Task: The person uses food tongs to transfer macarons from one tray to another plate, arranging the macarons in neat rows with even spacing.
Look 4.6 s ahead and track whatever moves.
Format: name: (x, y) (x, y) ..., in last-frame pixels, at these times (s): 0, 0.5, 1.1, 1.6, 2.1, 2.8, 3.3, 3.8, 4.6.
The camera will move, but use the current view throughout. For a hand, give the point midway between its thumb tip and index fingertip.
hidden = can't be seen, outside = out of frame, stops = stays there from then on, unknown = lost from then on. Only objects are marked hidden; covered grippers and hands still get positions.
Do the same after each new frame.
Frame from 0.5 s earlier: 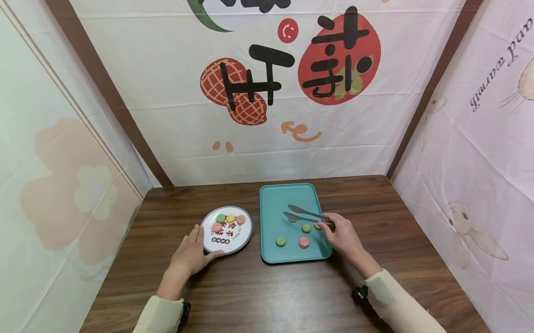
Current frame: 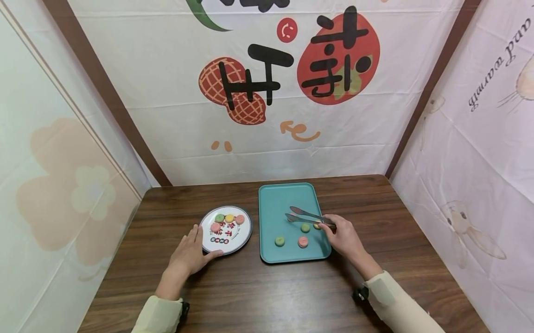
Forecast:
metal food tongs: (310, 217) (310, 218) (309, 218) (309, 218) (308, 218) (302, 218) (298, 217) (292, 216) (284, 216)
pink macaron: (291, 217) (292, 216) (292, 216) (292, 216) (291, 216) (286, 215) (282, 214) (275, 214) (266, 214)
right hand: (310, 221) (310, 222) (309, 222) (309, 222) (308, 222) (302, 222) (298, 222) (293, 221) (285, 220)

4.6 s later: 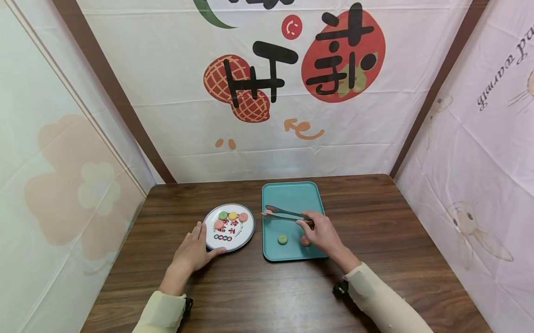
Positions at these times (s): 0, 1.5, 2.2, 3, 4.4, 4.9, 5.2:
metal food tongs: (287, 215) (267, 217) (259, 219) (253, 221) (248, 223) stops
pink macaron: (269, 212) (249, 215) (240, 218) (235, 221) (231, 223) stops
right hand: (288, 218) (268, 219) (260, 221) (254, 222) (247, 223) stops

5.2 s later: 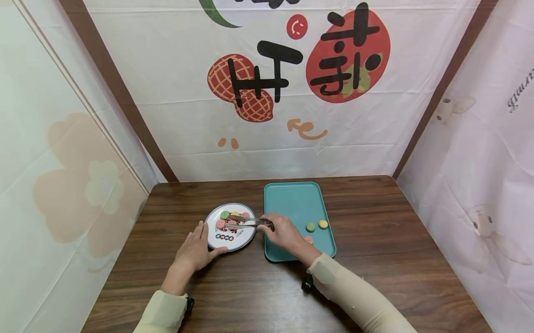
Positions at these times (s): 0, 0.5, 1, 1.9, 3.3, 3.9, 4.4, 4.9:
metal food tongs: (249, 223) (250, 223) (250, 221) (255, 219) (274, 217) (283, 216) (291, 216) (296, 217)
right hand: (249, 223) (248, 223) (249, 222) (255, 220) (274, 220) (282, 219) (290, 220) (296, 221)

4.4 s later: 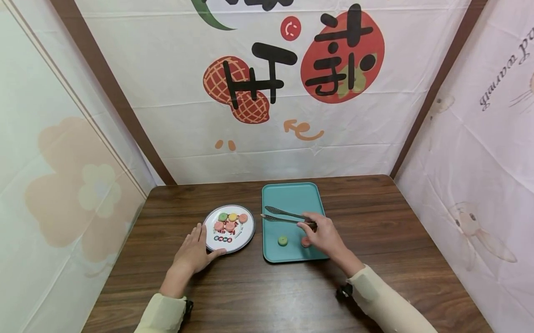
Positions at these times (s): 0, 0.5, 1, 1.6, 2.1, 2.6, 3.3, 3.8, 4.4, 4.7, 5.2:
metal food tongs: (288, 216) (293, 218) (297, 219) (300, 225) (301, 232) (302, 235) (302, 238) (303, 238) (301, 235) (300, 233) (296, 230)
green macaron: (282, 240) (282, 240) (282, 240) (282, 240) (282, 240) (282, 240) (282, 240) (282, 238) (280, 235) (279, 233) (276, 229)
right hand: (288, 220) (293, 222) (299, 224) (302, 230) (303, 234) (304, 237) (305, 239) (305, 239) (303, 237) (302, 236) (299, 232)

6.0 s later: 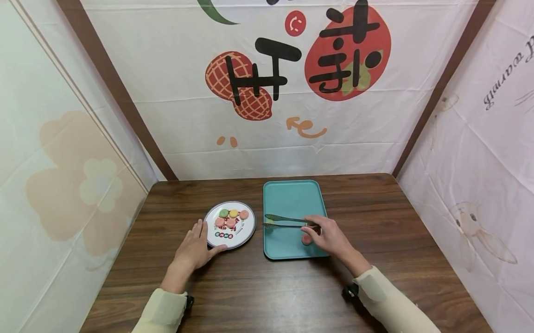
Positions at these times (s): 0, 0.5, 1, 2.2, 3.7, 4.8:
metal food tongs: (290, 223) (286, 222) (282, 220) (270, 219) (260, 221) (260, 220)
green macaron: (270, 222) (265, 221) (261, 219) (250, 218) (243, 222) (243, 224)
right hand: (292, 225) (286, 223) (282, 222) (270, 220) (259, 221) (258, 221)

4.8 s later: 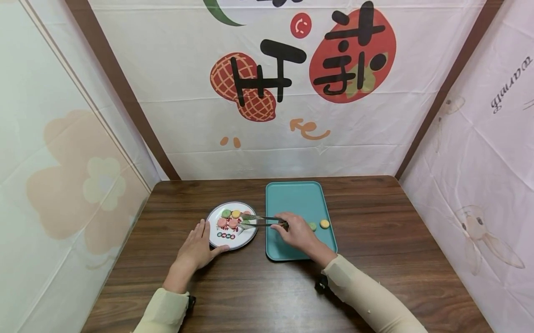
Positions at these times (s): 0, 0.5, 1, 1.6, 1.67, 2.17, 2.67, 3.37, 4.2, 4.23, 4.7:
metal food tongs: (263, 221) (265, 220) (272, 220) (284, 220) (286, 220) (293, 219) (301, 218) (313, 220) (323, 223) stops
right hand: (261, 222) (264, 220) (271, 221) (283, 222) (284, 222) (293, 221) (303, 222) (315, 225) (325, 227) stops

